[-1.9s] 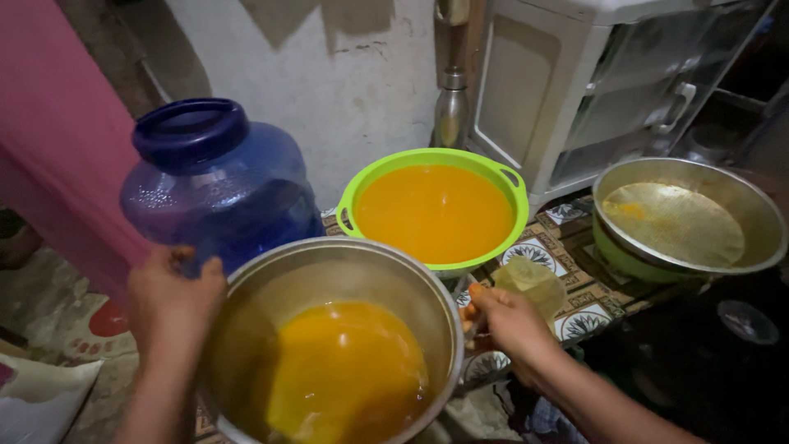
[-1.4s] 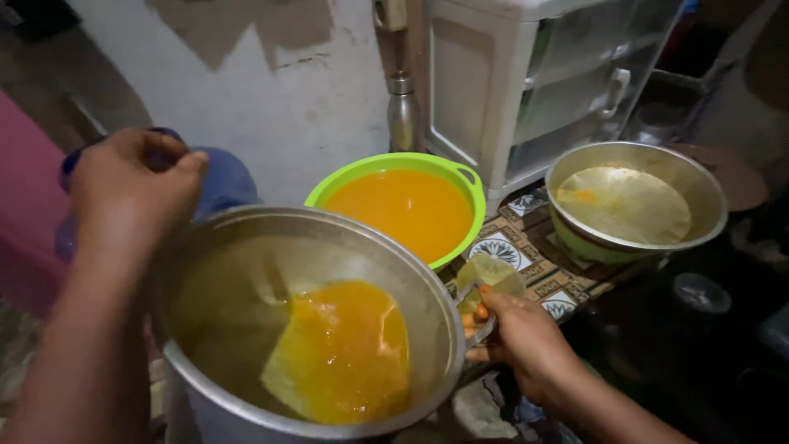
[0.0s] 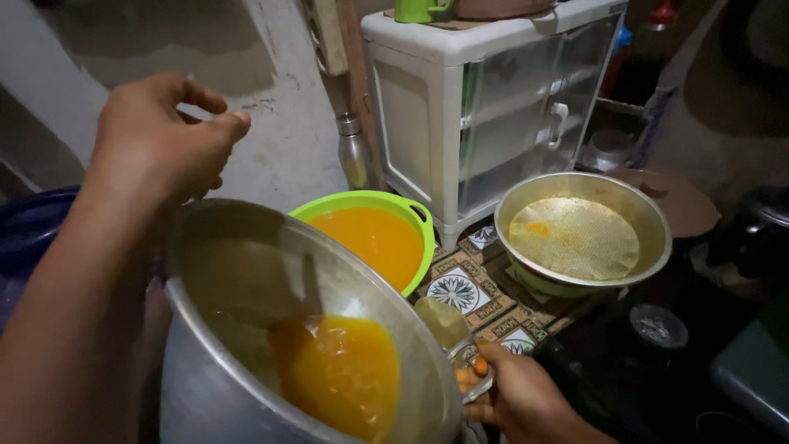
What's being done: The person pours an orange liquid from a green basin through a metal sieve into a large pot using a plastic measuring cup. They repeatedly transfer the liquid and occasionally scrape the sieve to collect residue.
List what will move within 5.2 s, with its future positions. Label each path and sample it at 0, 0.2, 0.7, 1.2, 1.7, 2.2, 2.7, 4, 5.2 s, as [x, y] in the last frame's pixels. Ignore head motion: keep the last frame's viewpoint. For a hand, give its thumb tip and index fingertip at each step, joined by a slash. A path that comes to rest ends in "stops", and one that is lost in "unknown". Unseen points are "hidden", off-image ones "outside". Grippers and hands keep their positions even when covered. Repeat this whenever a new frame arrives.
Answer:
large metal pot: [306, 339] [310, 332] [316, 323] [325, 320] [328, 320] [331, 320] [335, 321] [339, 321] [346, 322]
left hand: [243, 118]/[221, 110] [257, 112]/[234, 102] [289, 95]/[266, 87] [313, 91]/[293, 82] [329, 89]/[311, 79] [345, 89]/[326, 81] [353, 89]/[334, 80] [373, 89]/[350, 74] [398, 92]/[375, 71]
right hand: [484, 340]/[461, 356] [487, 341]/[459, 352] [487, 344]/[458, 355] [493, 347]/[463, 358] [492, 349]/[460, 357] [493, 351]/[462, 359] [493, 353]/[464, 357] [490, 358]/[461, 361] [487, 365]/[463, 364]

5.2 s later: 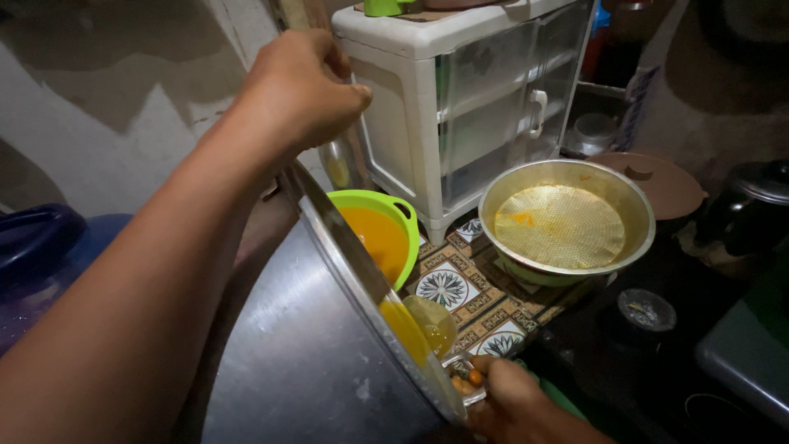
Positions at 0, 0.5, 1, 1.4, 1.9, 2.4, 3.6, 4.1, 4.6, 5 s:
large metal pot: [327, 331] [332, 329] [332, 330] [332, 329] [338, 330] [335, 324] outside [189, 423] [218, 347] [218, 347]
left hand: [361, 93]/[336, 72] [376, 96]/[353, 72] [384, 97]/[363, 69] [393, 91]/[373, 68] [404, 92]/[382, 67] [370, 96]/[342, 71] outside [67, 376]/[44, 381] [428, 246]/[421, 246] [508, 234]/[504, 238]
right hand: [477, 363]/[453, 363] [477, 361]/[458, 360] [477, 361]/[458, 359] [475, 361]/[456, 357] [474, 360]/[454, 355] [476, 360]/[455, 354] [326, 347]/[330, 372] [326, 337]/[335, 358] [516, 252]/[523, 246] [629, 248]/[646, 248]

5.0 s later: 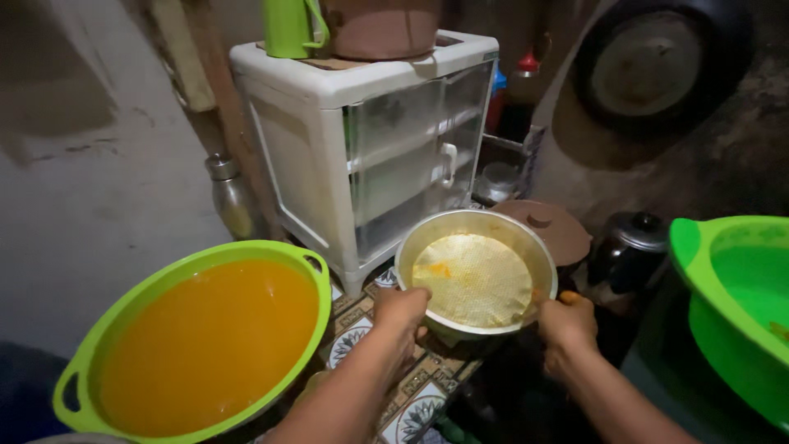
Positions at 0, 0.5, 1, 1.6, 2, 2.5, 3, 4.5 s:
plastic measuring cup: [314, 388] [314, 388] [314, 388] [314, 388] [314, 388] [337, 429] [288, 352] [273, 282]
round metal sieve: [475, 273] [473, 275] [393, 273] [208, 311] [190, 321] stops
left hand: [426, 292]/[423, 295] [431, 301]/[425, 301] [345, 321]/[340, 302] [147, 388]/[148, 356] [135, 395]/[144, 371] [137, 386]/[152, 373] [144, 381]/[155, 365] [138, 378]/[155, 365]
right hand: [537, 300]/[551, 298] [530, 308]/[523, 301] [474, 298]/[465, 295] [363, 395]/[373, 418] [380, 422]/[375, 436] [400, 411]/[408, 408] [373, 298]/[379, 312] [274, 236]/[293, 227]

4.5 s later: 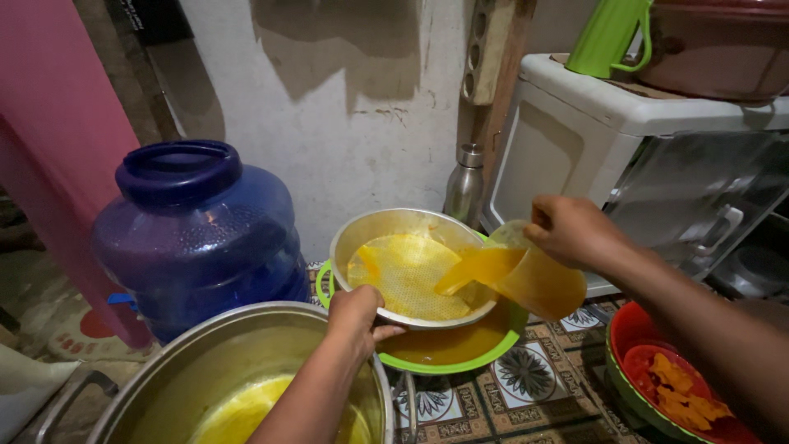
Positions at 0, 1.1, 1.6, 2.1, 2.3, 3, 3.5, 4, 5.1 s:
plastic measuring cup: [528, 271] [509, 259] [486, 256] [476, 235] [469, 229] [538, 309] [478, 417] stops
round metal sieve: [413, 268] [413, 268] [415, 268] [416, 267] [412, 267] [415, 267] [413, 265] [415, 267] [703, 361]
left hand: [379, 299]/[385, 294] [379, 299]/[384, 293] [380, 299]/[385, 294] [379, 298]/[385, 292] [378, 297]/[386, 291] [378, 299]/[383, 292] [377, 298]/[383, 293] [378, 298]/[385, 291] [541, 347]/[537, 340]
right hand: [526, 230]/[543, 228] [497, 230]/[509, 222] [478, 227]/[479, 216] [462, 236]/[450, 233] [464, 247]/[453, 244] [571, 271]/[583, 277] [518, 415]/[526, 415] [506, 301]/[505, 314] [783, 443]/[779, 435]

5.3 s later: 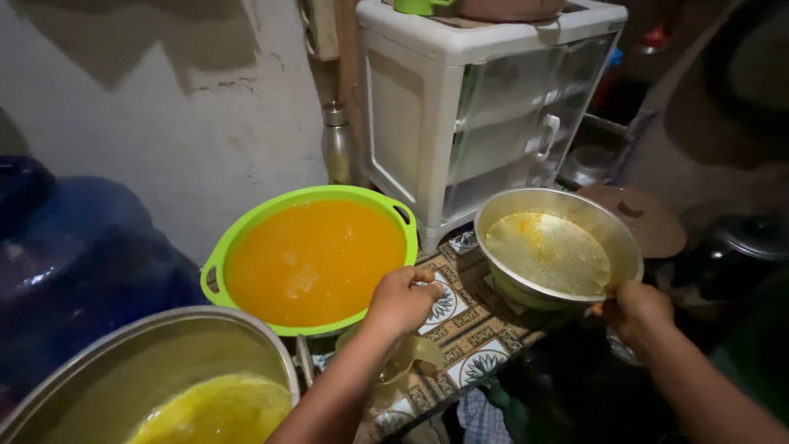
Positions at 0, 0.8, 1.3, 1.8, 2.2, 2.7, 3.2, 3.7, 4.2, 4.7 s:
large metal pot: [160, 382] [160, 382] outside outside outside [166, 430] [212, 393] [241, 362] [262, 341] [272, 334]
left hand: [441, 285]/[434, 277] [311, 336]/[301, 323] outside outside outside outside [55, 245]/[69, 190] [157, 189]/[166, 151] [207, 161]/[235, 126] [255, 140]/[279, 107]
right hand: [611, 287]/[608, 282] [382, 329]/[377, 319] [294, 354]/[303, 365] [310, 363]/[311, 392] [334, 372]/[328, 400] [384, 377]/[371, 398] [407, 370]/[396, 388] [416, 370]/[401, 386] [416, 380]/[388, 390] [412, 386]/[384, 390]

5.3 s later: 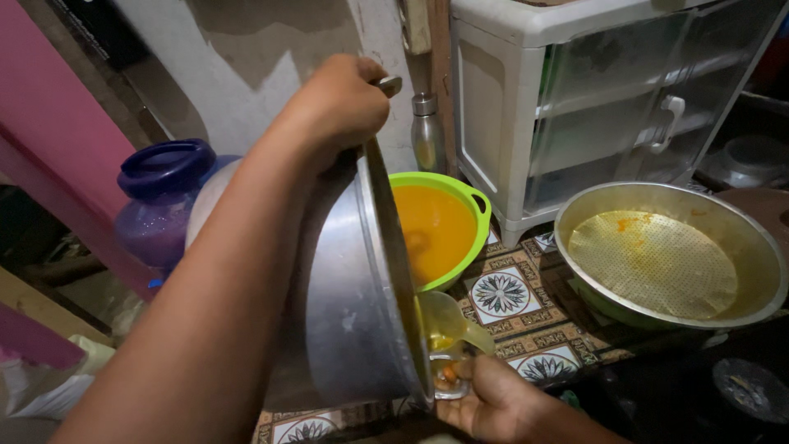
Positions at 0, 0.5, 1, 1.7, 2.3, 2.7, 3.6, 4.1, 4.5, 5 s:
large metal pot: [335, 284] [334, 278] [363, 273] [355, 273] [226, 352] [215, 370] [215, 341] stops
plastic measuring cup: [444, 323] [444, 323] [444, 323] [444, 323] [444, 323] [444, 323] [444, 323] [439, 332] [481, 327] [695, 265]
round metal sieve: [667, 255] [667, 255] [667, 255] [667, 255] [667, 255] [667, 255] [667, 255] [667, 255] [667, 255] [633, 239]
left hand: [371, 104]/[393, 88] [414, 103]/[427, 93] [471, 108]/[478, 96] [462, 114]/[477, 83] [86, 272]/[107, 277] [97, 333]/[112, 336] [121, 321]/[96, 331] [280, 248]/[273, 238] [436, 219]/[432, 220] [597, 258]/[580, 263]
right hand: [451, 362]/[429, 360] [450, 360]/[427, 354] [452, 349]/[428, 345] [448, 357]/[430, 347] [404, 321]/[391, 330] [360, 309]/[354, 322] [424, 286]/[437, 290] [462, 319]/[487, 312] [513, 317]/[518, 329] [761, 237]/[775, 269]

